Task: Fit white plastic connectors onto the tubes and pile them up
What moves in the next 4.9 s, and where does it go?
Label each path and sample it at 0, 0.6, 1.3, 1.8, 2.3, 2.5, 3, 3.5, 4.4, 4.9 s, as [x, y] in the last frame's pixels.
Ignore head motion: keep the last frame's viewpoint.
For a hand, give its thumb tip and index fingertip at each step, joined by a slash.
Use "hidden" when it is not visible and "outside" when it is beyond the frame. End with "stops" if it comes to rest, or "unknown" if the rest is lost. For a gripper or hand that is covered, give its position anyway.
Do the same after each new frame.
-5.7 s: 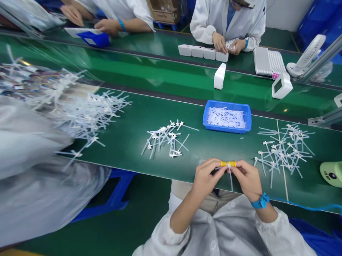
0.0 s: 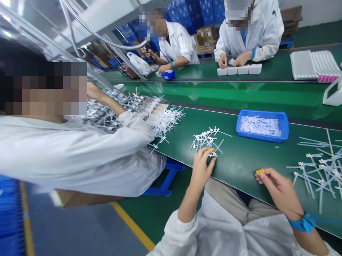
white connector with tubes: [213, 154] [215, 154] [232, 160] [263, 164] stops
white connector with tubes: hidden hidden hidden [219, 154] [241, 173] [245, 173] [244, 173] [240, 172] [246, 165] [250, 171]
left hand: [212, 157]/[213, 150] [214, 156]/[217, 150] [232, 158]/[230, 155] [221, 157]/[221, 150] [237, 175]/[240, 170] [237, 172]/[242, 167] [241, 173]/[244, 172] [237, 171]/[244, 172] [244, 165]/[246, 162] [250, 173]/[252, 170]
right hand: [259, 174]/[256, 177] [259, 174]/[256, 177] [260, 173]/[256, 174] [259, 173]/[255, 173] [258, 173]/[255, 173] [258, 173]/[255, 174] [258, 173]/[255, 174] [258, 173]/[255, 176] [267, 163]/[263, 164] [267, 144]/[263, 142]

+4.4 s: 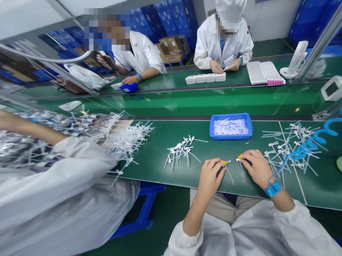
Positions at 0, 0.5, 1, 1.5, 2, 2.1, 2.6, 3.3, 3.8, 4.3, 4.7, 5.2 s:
left hand: [223, 167]/[225, 163] [229, 173]/[231, 169] [228, 170]/[230, 169] [227, 168]/[229, 167] [226, 167]/[227, 165] [226, 166]/[227, 165] [227, 169]/[227, 162] [228, 169]/[228, 169] [216, 165]/[217, 166] [224, 170]/[224, 166] [228, 171]/[225, 169] [228, 170]/[226, 169]
right hand: [242, 159]/[239, 161] [238, 142]/[235, 141] [231, 130]/[230, 131] [230, 128]/[229, 129] [230, 120]/[231, 120] [230, 119]/[231, 120] [231, 162]/[233, 161] [232, 168]/[232, 166] [234, 168]/[231, 162] [233, 168]/[229, 166] [231, 168]/[229, 170] [230, 168]/[229, 170]

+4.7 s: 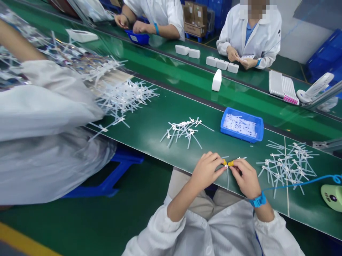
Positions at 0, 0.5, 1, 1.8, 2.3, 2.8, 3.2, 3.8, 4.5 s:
white connector with tubes: [227, 167] [228, 166] [229, 166] [230, 167] [230, 164] [230, 166] [230, 165] [231, 166] [227, 160]
left hand: [225, 167]/[224, 165] [226, 167]/[224, 165] [227, 166]/[224, 166] [228, 165]/[225, 167] [228, 165]/[225, 165] [228, 165]/[225, 167] [228, 165]/[225, 167] [228, 166]/[225, 166] [222, 161]/[221, 161]
right hand: [232, 166]/[229, 167] [231, 165]/[229, 166] [230, 165]/[228, 167] [228, 164]/[229, 170] [231, 164]/[229, 161] [229, 163]/[227, 160] [229, 165]/[225, 159] [229, 163]/[227, 163] [237, 161]/[239, 154]

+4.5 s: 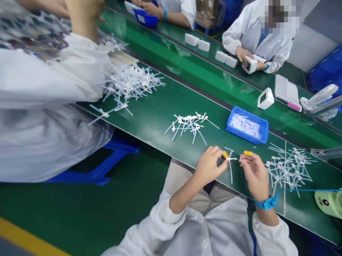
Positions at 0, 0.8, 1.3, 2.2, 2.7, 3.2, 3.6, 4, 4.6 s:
white connector with tubes: hidden hidden hidden hidden [242, 159] [234, 169] stops
white connector with tubes: [229, 159] [226, 164] [226, 165] [224, 152] [227, 155] stops
short translucent tube: [229, 149] [229, 149] [229, 149] [231, 149] hidden hidden hidden hidden [239, 169]
left hand: [225, 159]/[225, 160] [226, 162]/[226, 162] [228, 162]/[226, 165] [223, 155]/[224, 155] [228, 161]/[230, 156] [233, 169]/[230, 166] [232, 170]/[229, 167] [229, 168]/[228, 166] [231, 167]/[228, 168]
right hand: [242, 161]/[243, 155] [230, 163]/[228, 161] [231, 163]/[227, 165] [231, 151]/[230, 150] [253, 155]/[251, 155] [240, 163]/[239, 162] [238, 167]/[237, 167] stops

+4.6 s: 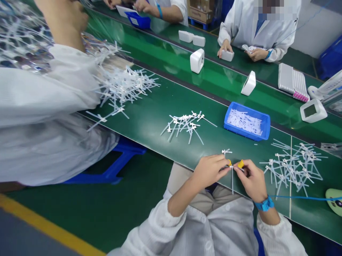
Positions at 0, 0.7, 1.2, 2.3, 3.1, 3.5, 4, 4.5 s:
right hand: [236, 167]/[236, 168] [235, 167]/[236, 170] [234, 166]/[232, 165] [235, 165]/[236, 171] [242, 166]/[242, 160] [233, 165]/[231, 160] [232, 165]/[229, 164] [232, 166]/[230, 169]

